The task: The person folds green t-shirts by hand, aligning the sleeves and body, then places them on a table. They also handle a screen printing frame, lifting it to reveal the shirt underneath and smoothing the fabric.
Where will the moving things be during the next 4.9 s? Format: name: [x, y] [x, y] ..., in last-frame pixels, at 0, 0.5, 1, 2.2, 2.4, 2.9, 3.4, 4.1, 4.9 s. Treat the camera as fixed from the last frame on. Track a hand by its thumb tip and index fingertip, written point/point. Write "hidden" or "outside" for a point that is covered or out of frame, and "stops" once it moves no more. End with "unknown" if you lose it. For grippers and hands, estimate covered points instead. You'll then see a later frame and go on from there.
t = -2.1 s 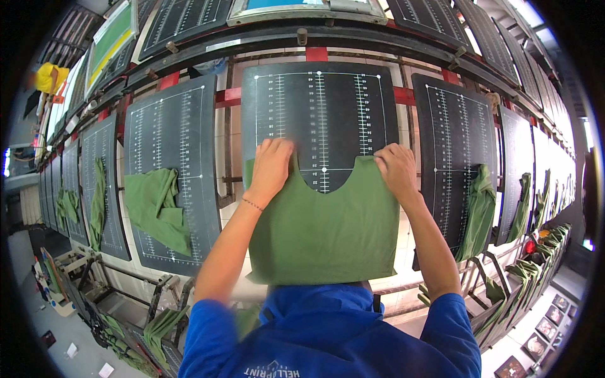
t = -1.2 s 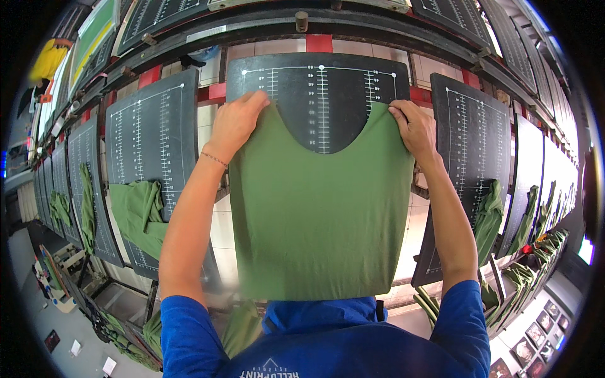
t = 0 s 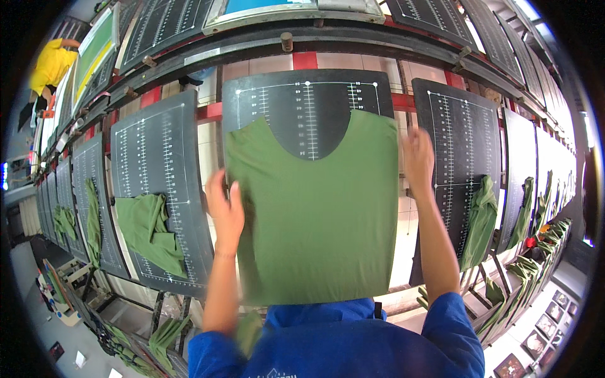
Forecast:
green t-shirt: [314, 215] [314, 215] [317, 215] [311, 213] [310, 214] [313, 214] [315, 217] [313, 212] [315, 278]
left hand: [239, 188]/[229, 176] [239, 286]/[241, 293] [240, 269]/[231, 260] [221, 141]/[212, 143] [272, 159]/[266, 149] [373, 204]/[370, 174] [379, 160]/[362, 131] [308, 226]/[295, 203] [201, 201]/[198, 197]
right hand: [404, 142]/[409, 139] [394, 281]/[391, 284] [392, 272]/[398, 268] [281, 113]/[283, 100] [364, 101]/[378, 89] [390, 141]/[395, 138] [391, 135]/[397, 133] [394, 181]/[386, 178] [416, 191]/[420, 189]

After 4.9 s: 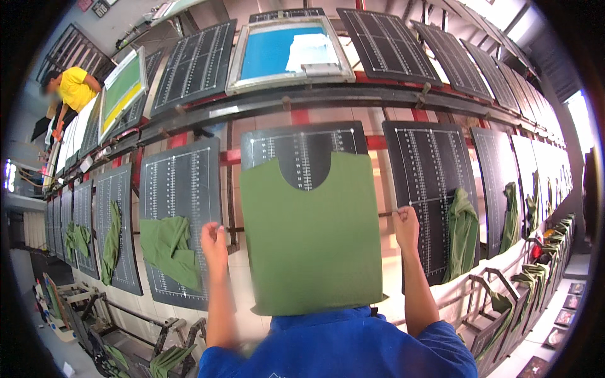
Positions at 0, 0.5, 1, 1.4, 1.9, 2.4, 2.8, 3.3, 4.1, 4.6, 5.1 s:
green t-shirt: [312, 237] [312, 237] [312, 237] [312, 237] [312, 237] [312, 237] [312, 237] [312, 237] [318, 297] stops
blue screen printing frame: [288, 52] [281, 54] [288, 61] [316, 174] [309, 207] [308, 204] stops
left hand: [220, 227]/[217, 224] [217, 91]/[215, 98] [221, 88]/[226, 98] [233, 236]/[242, 246] [238, 264]/[245, 269] [230, 261]/[242, 263] [236, 260]/[246, 262] [243, 248]/[253, 250] [232, 248]/[229, 248] [231, 248]/[230, 249] [234, 253]/[233, 250]
right hand: [395, 213]/[399, 211] [349, 69]/[355, 80] [362, 77]/[361, 90] [405, 223]/[401, 222] [392, 247]/[389, 247] [389, 244]/[384, 246] [385, 244]/[381, 243] [387, 232]/[370, 238] [384, 230]/[386, 227] [390, 229]/[396, 226] [390, 233]/[389, 231]

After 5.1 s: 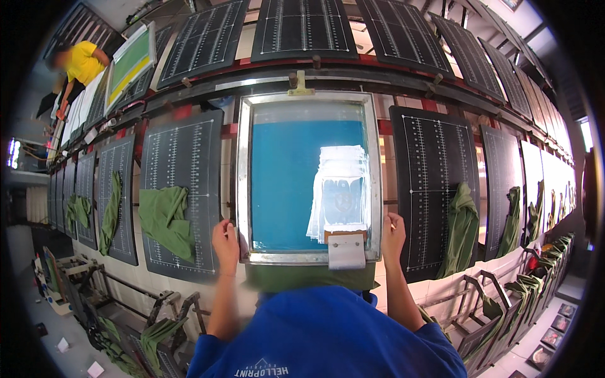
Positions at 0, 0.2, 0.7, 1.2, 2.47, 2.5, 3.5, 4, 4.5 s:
green t-shirt: [310, 277] [310, 277] [310, 277] [310, 277] [311, 218] [311, 218] [311, 217] [308, 223] [308, 214]
blue screen printing frame: [309, 179] [310, 178] [309, 154] [300, 36] stops
left hand: [229, 224]/[229, 222] [236, 227]/[240, 228] [227, 213]/[228, 208] [235, 58]/[239, 64] [238, 249]/[255, 252] [238, 251]/[255, 254] [262, 304]/[263, 294] [261, 301]/[266, 291] [253, 292]/[253, 288]
right hand: [388, 219]/[388, 217] [381, 222]/[377, 225] [401, 209]/[395, 211] [372, 52]/[370, 62] [310, 204]/[316, 174] [307, 211]/[313, 180] [280, 263]/[270, 233] [288, 222]/[292, 193] [315, 314]/[303, 294]

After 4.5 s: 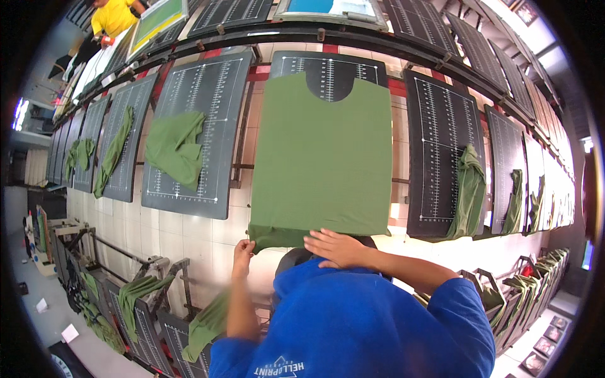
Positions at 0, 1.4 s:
left hand: [252, 243]/[252, 239] [343, 210]/[329, 187]
right hand: [321, 263]/[310, 237] [348, 195]/[344, 169]

